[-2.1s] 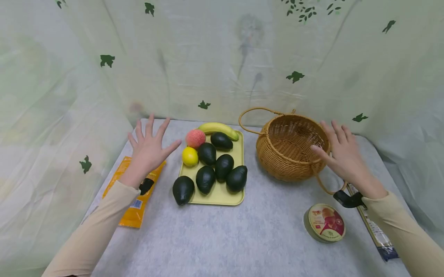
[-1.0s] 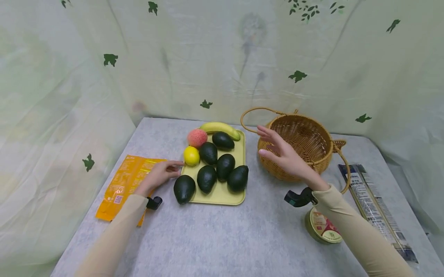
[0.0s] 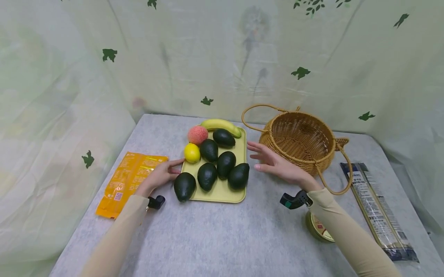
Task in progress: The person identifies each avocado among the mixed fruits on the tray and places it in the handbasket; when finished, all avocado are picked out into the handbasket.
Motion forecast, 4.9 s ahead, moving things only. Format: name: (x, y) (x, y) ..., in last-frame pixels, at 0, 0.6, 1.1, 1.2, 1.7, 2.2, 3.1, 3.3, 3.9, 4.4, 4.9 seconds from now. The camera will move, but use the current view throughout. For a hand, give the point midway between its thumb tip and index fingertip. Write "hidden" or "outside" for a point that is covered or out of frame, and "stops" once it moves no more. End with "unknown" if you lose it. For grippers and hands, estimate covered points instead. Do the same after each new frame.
dark green avocado: (239, 176) (239, 176) (238, 176) (238, 176) (239, 174) (258, 152) (287, 135) (277, 136) hidden hidden hidden
right hand: (244, 154) (238, 170) (231, 173) (230, 173) (230, 171) (252, 145) (291, 123) (289, 126) (283, 126) (258, 131) (212, 159)

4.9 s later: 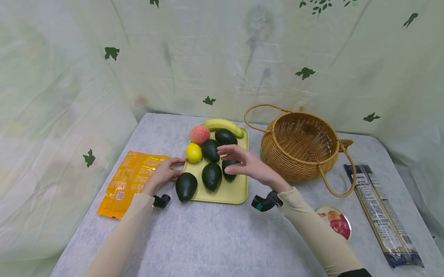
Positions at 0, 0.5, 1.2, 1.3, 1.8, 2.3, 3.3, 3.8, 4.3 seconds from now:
dark green avocado: (186, 186) (186, 186) (186, 187) (186, 187) (185, 188) (196, 184) (297, 137) (329, 134) (320, 140)
right hand: (215, 159) (190, 178) (175, 185) (174, 185) (173, 187) (185, 181) (295, 133) (328, 130) (311, 136)

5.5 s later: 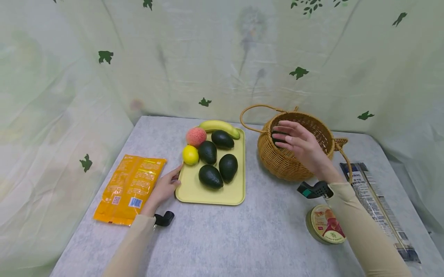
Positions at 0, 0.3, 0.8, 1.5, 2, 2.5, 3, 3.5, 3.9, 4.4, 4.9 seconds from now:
dark green avocado: (228, 167) (228, 167) (228, 167) (228, 168) (229, 169) (233, 163) (245, 152) (278, 140) (304, 136) (311, 136) (302, 140)
right hand: (275, 131) (251, 138) (229, 152) (220, 164) (216, 166) (220, 160) (235, 148) (269, 135) (294, 129) (303, 130) (290, 137)

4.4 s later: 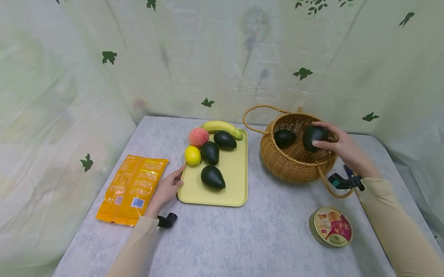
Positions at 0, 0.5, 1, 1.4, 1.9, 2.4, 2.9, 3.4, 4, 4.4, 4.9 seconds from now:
dark green avocado: (315, 138) (305, 143) (306, 157) stops
dark green avocado: (212, 177) (212, 177) (212, 177) (212, 177) (212, 177) (212, 177) (212, 177) (212, 177) (216, 180) (232, 164) (270, 141)
right hand: (306, 131) (293, 138) (297, 131) (294, 125) (253, 137) (222, 154) (210, 168) (202, 175) (203, 178) (221, 162) (262, 136)

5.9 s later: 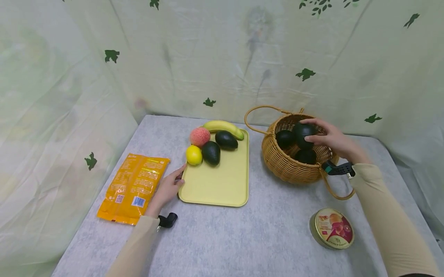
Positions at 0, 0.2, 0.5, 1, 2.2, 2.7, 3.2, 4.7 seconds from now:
dark green avocado: (304, 135) (295, 151) stops
dark green avocado: (211, 153) (211, 153) (211, 153) (211, 153) (211, 153) (211, 153) (212, 154) (284, 127)
right hand: (296, 130) (293, 135) (291, 139) (281, 126) (213, 140) (205, 149) (202, 153) (280, 121)

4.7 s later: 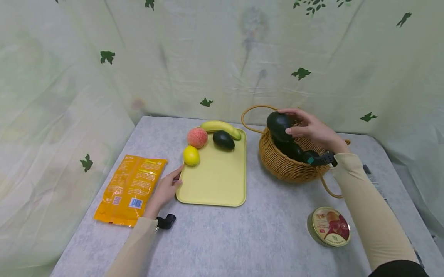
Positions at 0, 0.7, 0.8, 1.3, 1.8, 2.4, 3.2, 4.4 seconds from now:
dark green avocado: (280, 126) (310, 130) (312, 132) (312, 133) (306, 145) stops
right hand: (276, 121) (306, 126) (307, 127) (302, 131) (296, 128) (269, 116) (222, 117) (214, 138)

